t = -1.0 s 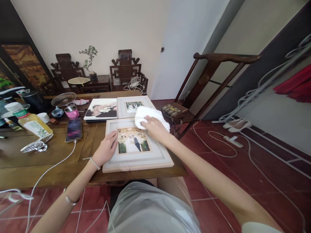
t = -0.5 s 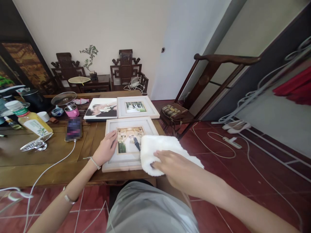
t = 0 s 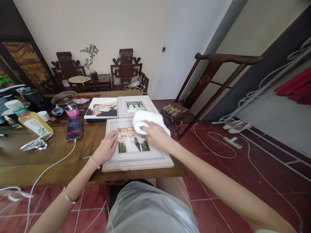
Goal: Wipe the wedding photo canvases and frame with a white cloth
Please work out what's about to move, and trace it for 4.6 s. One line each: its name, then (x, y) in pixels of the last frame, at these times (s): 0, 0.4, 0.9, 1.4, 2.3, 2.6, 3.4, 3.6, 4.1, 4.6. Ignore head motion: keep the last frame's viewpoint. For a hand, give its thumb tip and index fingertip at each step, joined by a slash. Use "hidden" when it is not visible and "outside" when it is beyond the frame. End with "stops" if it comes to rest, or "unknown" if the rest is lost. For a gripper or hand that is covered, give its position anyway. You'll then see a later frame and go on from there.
white cloth: (149, 123) (149, 133) (151, 148) (142, 122) (138, 126) (139, 133) (130, 125) (130, 128) (137, 146) (162, 137)
left hand: (118, 141)/(121, 133) (118, 140)/(121, 133) (118, 140)/(120, 133) (118, 140)/(121, 133) (118, 140)/(121, 133) (118, 140)/(121, 132) (117, 138)/(114, 124) (115, 138)/(114, 124) (115, 136)/(117, 128) (120, 141)/(120, 133)
right hand: (151, 135)/(140, 129) (152, 146)/(139, 145) (159, 165)/(140, 161) (144, 134)/(132, 132) (139, 138)/(127, 135) (140, 146)/(127, 144) (129, 135)/(120, 136) (127, 140)/(117, 141) (136, 163)/(128, 166) (178, 147)/(165, 150)

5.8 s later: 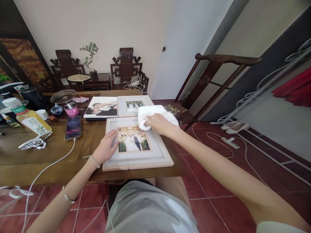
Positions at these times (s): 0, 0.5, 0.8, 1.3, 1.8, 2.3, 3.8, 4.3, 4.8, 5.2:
white cloth: (155, 116) (170, 146) (166, 143) (151, 120) (162, 154) (147, 123) (140, 128) (138, 124) (135, 120) (132, 137)
left hand: (119, 141)/(120, 132) (119, 141)/(120, 132) (119, 141)/(120, 132) (119, 141)/(120, 132) (119, 141)/(120, 132) (119, 141)/(120, 132) (118, 140)/(121, 133) (117, 140)/(120, 133) (118, 138)/(117, 125) (117, 139)/(114, 124)
right hand: (152, 124)/(149, 129) (180, 162)/(166, 166) (174, 159)/(158, 159) (149, 132)/(141, 129) (170, 172)/(151, 171) (146, 135)/(135, 132) (142, 138)/(129, 138) unknown

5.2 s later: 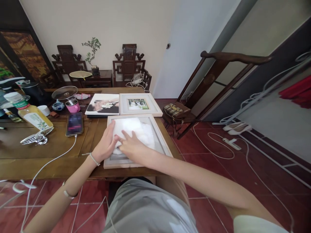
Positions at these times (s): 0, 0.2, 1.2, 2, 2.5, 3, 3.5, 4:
white cloth: (133, 135) (136, 142) (148, 89) (155, 116) (166, 140) (155, 130) (154, 133) (150, 139)
left hand: (118, 137)/(116, 121) (118, 136)/(117, 123) (121, 139)/(121, 129) stops
right hand: (125, 147)/(119, 146) (129, 160)/(124, 160) (148, 109)/(139, 106) (156, 123)/(150, 127) (175, 154)/(160, 158) (159, 145)/(145, 140) (154, 146)/(142, 144) (150, 154)/(136, 147)

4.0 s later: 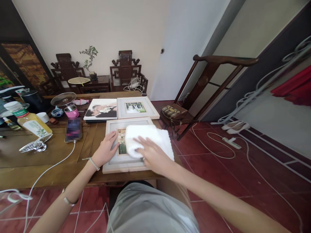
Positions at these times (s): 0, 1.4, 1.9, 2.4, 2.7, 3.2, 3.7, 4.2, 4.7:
white cloth: (148, 142) (146, 121) (145, 157) (139, 126) (135, 123) (144, 160) (137, 121) (131, 139) (164, 138)
left hand: (119, 143)/(119, 134) (118, 142)/(120, 134) (117, 142)/(120, 133) (118, 142)/(120, 134) (117, 142)/(120, 134) (117, 142)/(120, 134) (116, 139)/(120, 133) (112, 137)/(113, 127) (119, 143)/(121, 139)
right hand: (149, 157)/(134, 151) (146, 134)/(135, 130) (154, 170)/(139, 175) (141, 138)/(128, 135) (135, 135)/(125, 134) (153, 175)/(136, 181) (137, 134)/(126, 130) (129, 159)/(119, 157) (166, 148)/(157, 153)

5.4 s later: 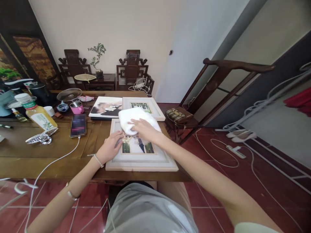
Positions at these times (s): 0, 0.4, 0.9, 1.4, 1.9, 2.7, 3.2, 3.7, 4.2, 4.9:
white cloth: (138, 121) (163, 132) (151, 154) (150, 148) (143, 119) (146, 145) (145, 130) (157, 129) (157, 134) (148, 119)
left hand: (123, 142)/(126, 138) (122, 141)/(125, 138) (119, 137)/(124, 132) (121, 140)/(124, 133) (120, 137)/(122, 127) (121, 139)/(124, 132) stops
right hand: (138, 132)/(131, 133) (166, 140)/(156, 143) (148, 172)/(135, 170) (152, 162)/(141, 164) (139, 129)/(131, 125) (146, 161)/(133, 157) (144, 142)/(133, 141) (159, 141)/(148, 140) (159, 148)/(146, 147) (144, 131)/(136, 127)

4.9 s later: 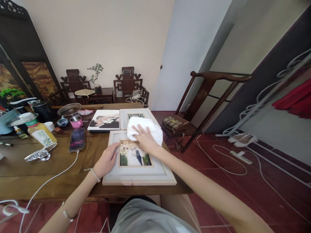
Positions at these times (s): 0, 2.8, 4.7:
white cloth: (144, 130) (169, 166) (169, 166)
white frame with golden-toned wedding photo: (136, 153) hidden (173, 103)
white frame with green garden wedding photo: (137, 118) hidden (123, 134)
right hand: (141, 142)/(133, 139) (183, 120)/(165, 123) (207, 120)/(206, 110)

